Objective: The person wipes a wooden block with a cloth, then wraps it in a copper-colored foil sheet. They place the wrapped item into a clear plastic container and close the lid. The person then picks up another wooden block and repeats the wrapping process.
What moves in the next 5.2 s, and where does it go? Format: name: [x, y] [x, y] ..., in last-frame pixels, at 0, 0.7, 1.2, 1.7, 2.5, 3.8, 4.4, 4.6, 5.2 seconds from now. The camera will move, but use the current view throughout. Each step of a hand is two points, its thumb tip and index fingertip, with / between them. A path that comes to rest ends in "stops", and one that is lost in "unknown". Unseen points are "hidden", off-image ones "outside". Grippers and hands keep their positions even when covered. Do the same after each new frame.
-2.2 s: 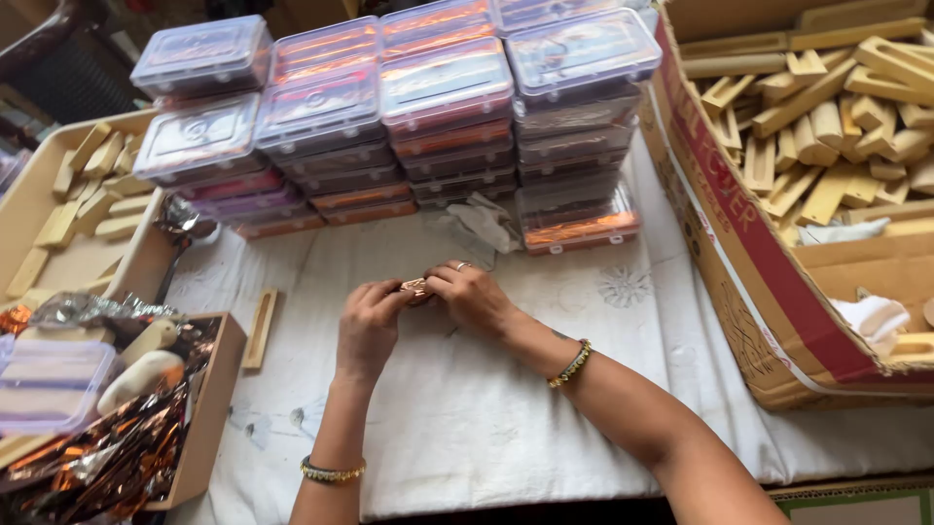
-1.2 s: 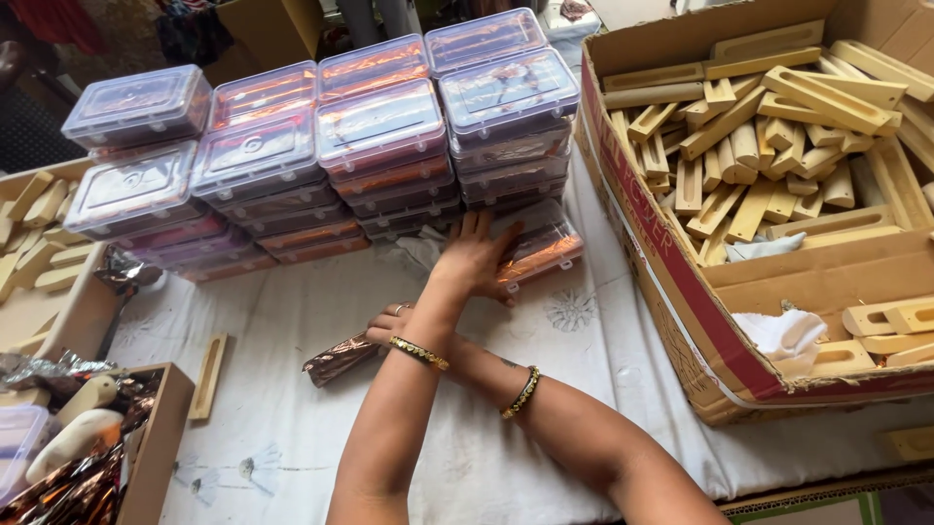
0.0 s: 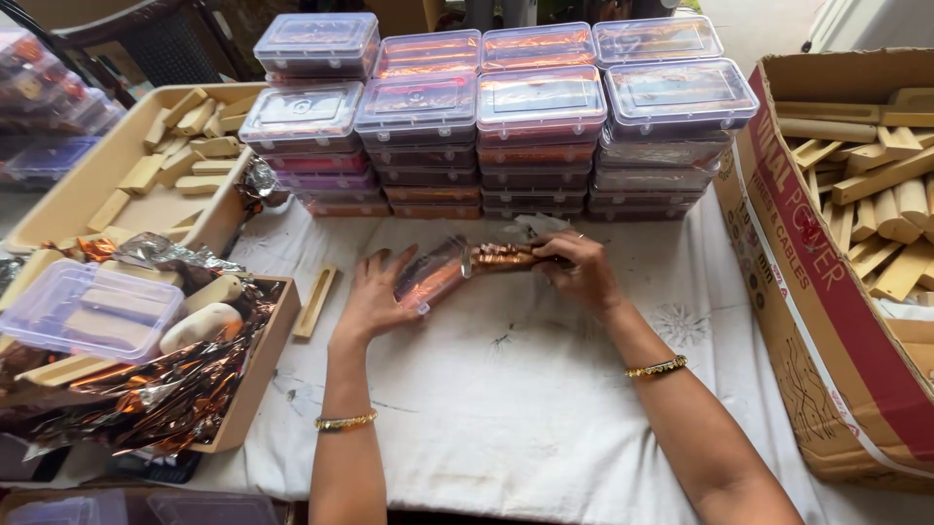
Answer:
copper foil-wrapped block: [508, 257] [488, 261] [426, 273] [431, 282] [427, 285] [420, 295] [422, 286] [434, 277] [439, 287]
clear plastic container with hinged lid: [433, 276] [431, 291] [430, 297] [439, 294] [444, 299] [436, 302] [435, 301] [442, 291] [447, 297]
left hand: [419, 317]/[412, 246] [355, 253]/[329, 239] [364, 255]/[362, 248] [374, 257]/[356, 241] [375, 260]/[362, 246] [375, 260]/[364, 249] [378, 258]/[367, 239] [383, 256]/[387, 247] [425, 352]/[428, 275]
right hand: [535, 266]/[535, 252] [518, 271]/[517, 259] [455, 274]/[448, 257] [452, 273]/[444, 261] [460, 284]/[434, 267] [428, 289]/[421, 286] [450, 265]/[427, 263] [517, 215]/[511, 207] [477, 335]/[449, 277]

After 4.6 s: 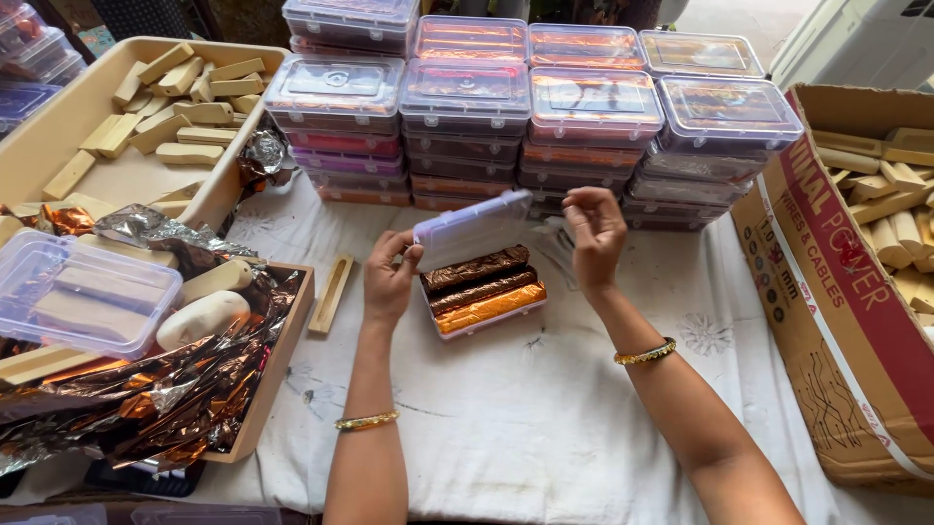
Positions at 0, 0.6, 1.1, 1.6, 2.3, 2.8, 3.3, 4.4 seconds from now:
copper foil-wrapped block: [474, 268] [480, 278] [478, 275] [482, 277] [493, 271] [412, 162] hidden hidden
clear plastic container with hinged lid: [480, 283] [485, 289] [482, 288] [485, 289] [496, 286] [407, 180] [335, 57] [328, 57]
left hand: [424, 243]/[425, 233] [463, 345]/[468, 265] [467, 339]/[476, 269] [464, 335]/[478, 267] [496, 337]/[480, 256] [414, 240]/[405, 145] [325, 99]/[344, 22] [410, 280]/[395, 250]
right hand: [567, 210]/[564, 202] [515, 329]/[487, 269] [514, 323]/[487, 271] [514, 325]/[487, 272] [523, 322]/[507, 237] [520, 262]/[508, 234] [504, 279]/[497, 252] [541, 255]/[545, 229]

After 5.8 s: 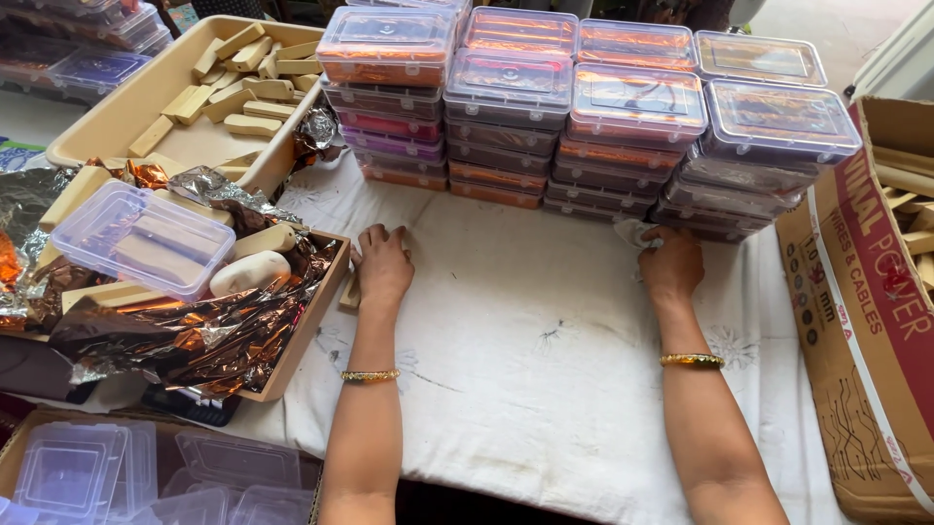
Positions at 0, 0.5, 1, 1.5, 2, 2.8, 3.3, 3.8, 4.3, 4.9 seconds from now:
white wiping cloth: [636, 235] [671, 256] stops
left hand: [407, 253]/[403, 228] [479, 277]/[479, 242] [488, 282]/[491, 247] [479, 283]/[487, 249] [479, 280]/[486, 247] [482, 282]/[488, 248] [482, 282]/[488, 249] [485, 286]/[489, 252] [487, 287]/[493, 253] [503, 282]/[509, 249]
right hand: [648, 251]/[643, 238] [717, 188]/[703, 189] outside [905, 329]/[895, 347] [868, 306]/[861, 306] [882, 276]/[861, 294] [882, 275]/[858, 284] [886, 266]/[862, 271] [920, 272]/[913, 253] outside

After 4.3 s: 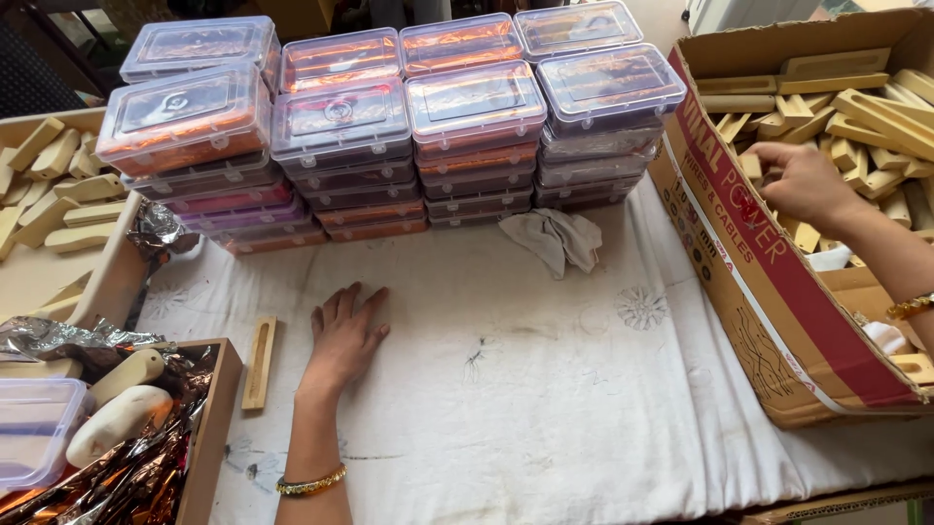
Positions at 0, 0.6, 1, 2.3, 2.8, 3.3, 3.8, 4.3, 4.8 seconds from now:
white wiping cloth: [553, 241] [553, 241] [553, 241] [520, 230] [370, 305] [384, 300] [379, 310] [381, 317] [412, 290]
grooved wooden block: hidden [865, 84] [432, 291] [393, 316] [356, 333] [370, 303] [363, 314] [355, 324] [347, 335]
grooved wooden block: hidden [831, 130] [443, 311] hidden [383, 320] [388, 317] [394, 314] [399, 311] [394, 325]
grooved wooden block: hidden [861, 210] [465, 377] [556, 369] stops
left hand: [387, 328]/[383, 291] [397, 320]/[393, 285] [399, 332]/[452, 293] [377, 313]/[382, 294] [336, 311]/[341, 293] [391, 336]/[374, 322] [387, 335]/[380, 326] [367, 338]/[368, 334] [393, 348]/[376, 340]
right hand: [751, 189]/[742, 173] outside [460, 250]/[440, 243] [532, 255]/[519, 239] [391, 323]/[366, 306] [391, 313]/[372, 297] [387, 315]/[380, 302] [388, 329]/[363, 304] [410, 305]/[381, 280]

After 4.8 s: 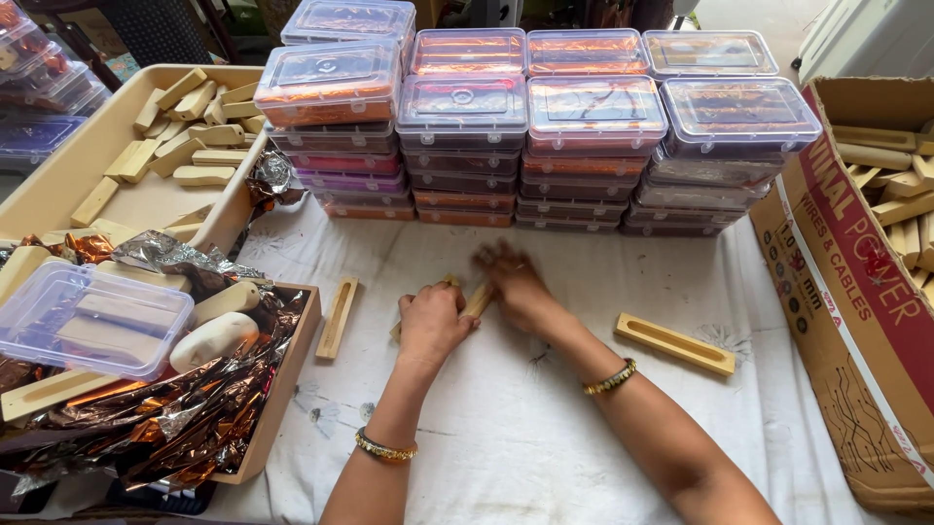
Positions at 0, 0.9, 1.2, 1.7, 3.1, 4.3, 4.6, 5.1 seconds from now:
white wiping cloth: [498, 271] [496, 252] [433, 302] [465, 273] [494, 246] [458, 277] [445, 292] [455, 275]
grooved wooden block: [435, 299] [462, 285] [467, 284] [456, 303] [468, 287] [439, 313] stops
grooved wooden block: [479, 299] [480, 296] [489, 285] [472, 309] [488, 299] [457, 320] [450, 322] [458, 316]
left hand: [475, 320]/[459, 309] [450, 296]/[445, 270] [434, 324]/[422, 293] [467, 330]/[442, 301] [466, 326]/[438, 316] [446, 334]/[431, 307] [445, 334]/[432, 310] [446, 334]/[437, 300]
right hand: [494, 285]/[473, 256] [506, 271]/[486, 241] [467, 319]/[432, 297] [491, 292]/[470, 263] [506, 261]/[491, 241] [466, 308]/[448, 280] [470, 311]/[444, 285] [477, 306]/[453, 280]

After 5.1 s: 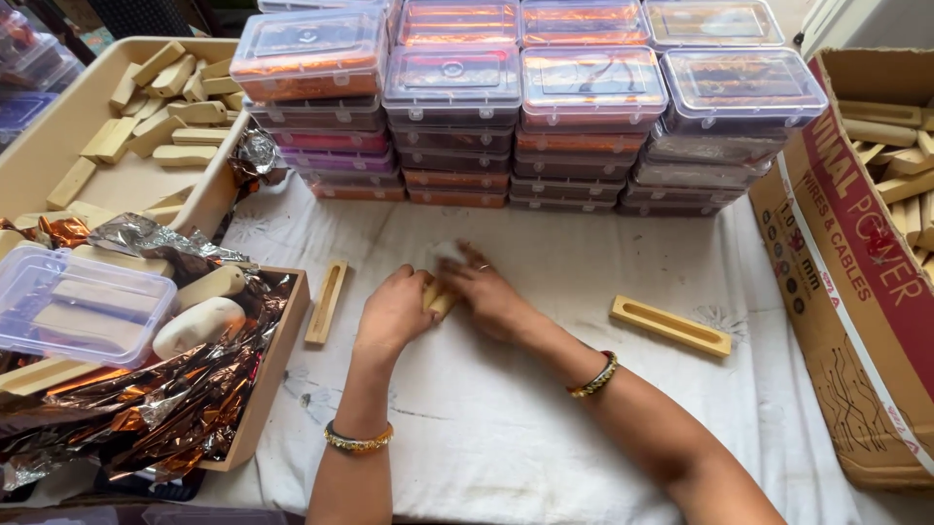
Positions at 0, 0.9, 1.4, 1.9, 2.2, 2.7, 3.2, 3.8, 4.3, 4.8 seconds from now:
white wiping cloth: [447, 257] [482, 234] [455, 238] [449, 237] [478, 220] [430, 283] [506, 246] [464, 286] [464, 281] [492, 254]
grooved wooden block: [432, 293] [454, 275] [454, 300] [445, 287] [461, 282] [401, 247] [484, 245] [420, 266] [418, 279] [421, 292]
grooved wooden block: [445, 300] [460, 269] [458, 310] [467, 322] [473, 330] [473, 330] [473, 330] [473, 330] [487, 284] [499, 245]
left hand: [438, 317]/[429, 283] [450, 298]/[439, 246] [460, 281]/[438, 237] [436, 257]/[435, 236] [451, 259]/[461, 245] [393, 247]/[398, 230] [481, 260]/[477, 229] [417, 249]/[417, 230] [396, 249]/[384, 226] [413, 266]/[417, 233]
right hand: [469, 288]/[444, 262] [499, 255]/[481, 231] [459, 271]/[447, 241] [451, 274]/[441, 236] [463, 260]/[464, 223] [436, 304]/[425, 288] [497, 244]/[503, 235] [458, 292]/[454, 264] [448, 304]/[450, 263] [474, 268]/[481, 242]

